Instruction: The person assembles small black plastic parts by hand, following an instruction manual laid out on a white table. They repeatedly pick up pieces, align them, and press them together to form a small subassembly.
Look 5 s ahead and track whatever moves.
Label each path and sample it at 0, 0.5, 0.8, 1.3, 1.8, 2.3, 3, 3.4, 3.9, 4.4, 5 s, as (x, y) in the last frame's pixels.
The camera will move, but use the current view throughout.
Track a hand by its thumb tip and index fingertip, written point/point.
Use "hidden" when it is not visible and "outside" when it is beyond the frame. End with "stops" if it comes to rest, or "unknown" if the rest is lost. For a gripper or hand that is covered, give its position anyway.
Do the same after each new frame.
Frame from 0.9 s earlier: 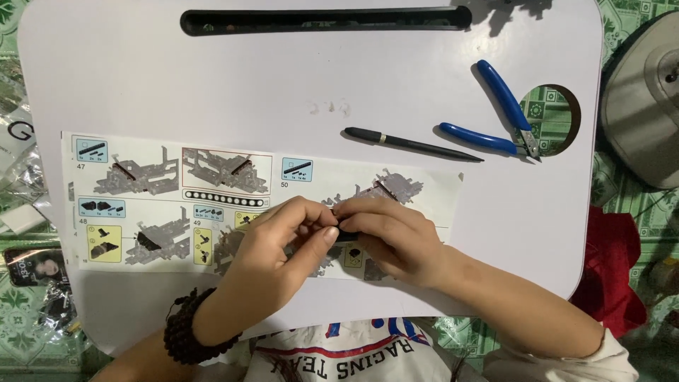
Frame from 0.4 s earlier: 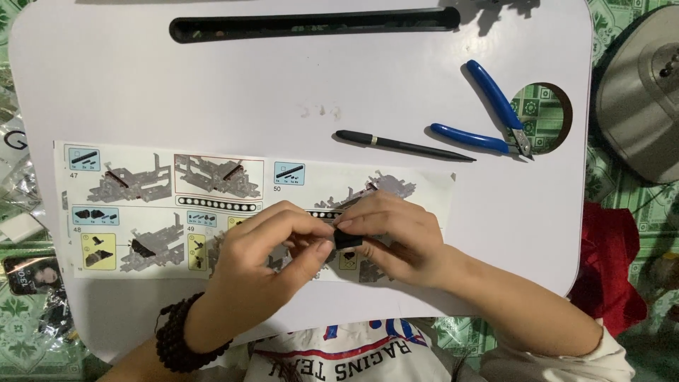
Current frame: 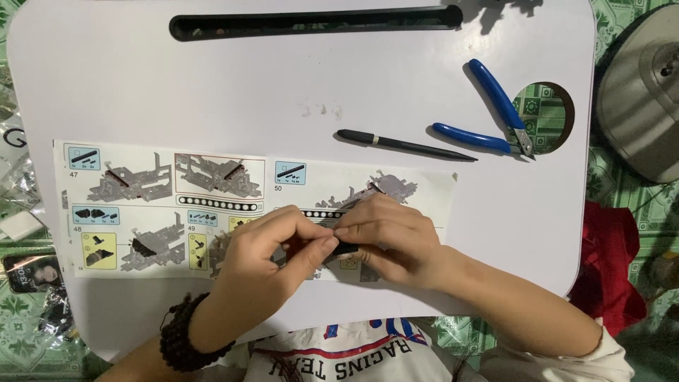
small black plastic subassembly: (345, 246) (345, 239) (344, 257) (347, 263) (344, 251) (339, 259) (371, 204) (356, 214) (329, 221) (326, 215) (328, 214)
left hand: (330, 242)/(327, 251) (337, 246)/(333, 228) (336, 263)/(331, 243) (337, 272)/(337, 250) (336, 254)/(335, 250) (354, 273)/(333, 270) (233, 192)/(234, 157) (274, 212)/(282, 191) (322, 235)/(329, 210) (310, 220)/(322, 200) (313, 224)/(332, 193)
right hand: (353, 252)/(342, 237) (356, 247)/(344, 217) (356, 266)/(344, 238) (358, 273)/(349, 248) (347, 254)/(342, 234) (355, 274)/(342, 252) (355, 221)/(360, 193) (348, 231)/(348, 205) (344, 232)/(336, 214) (342, 226)/(332, 213) (346, 225)/(325, 235)

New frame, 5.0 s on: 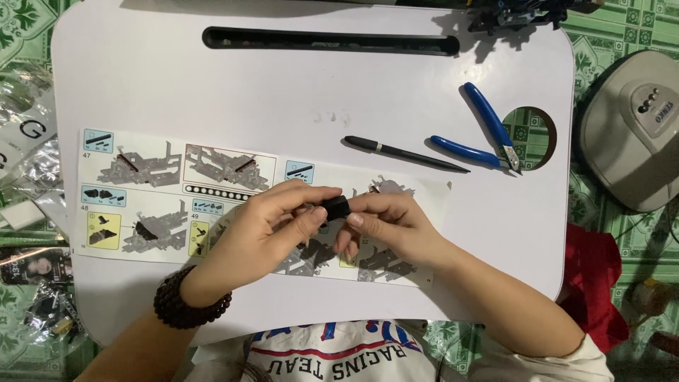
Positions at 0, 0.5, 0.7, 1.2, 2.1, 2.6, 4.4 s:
small black plastic subassembly: (335, 208) (336, 213) (338, 219) (337, 222) (318, 185) (251, 146) (272, 153)
black and blue brick chassis model: (520, 12) (520, 12) (520, 12) (520, 12) (520, 12) outside outside
left hand: (322, 215)/(340, 190) (322, 227)/(343, 195) (325, 228)/(342, 201) (328, 238)/(346, 203) (305, 205)/(317, 172) (241, 167)/(243, 130) (266, 170)/(271, 145)
right hand: (351, 219)/(330, 228) (354, 221)/(332, 230) (356, 226)/(331, 232) (355, 233)/(343, 224) (555, 71)/(612, 16) (500, 23)/outside outside

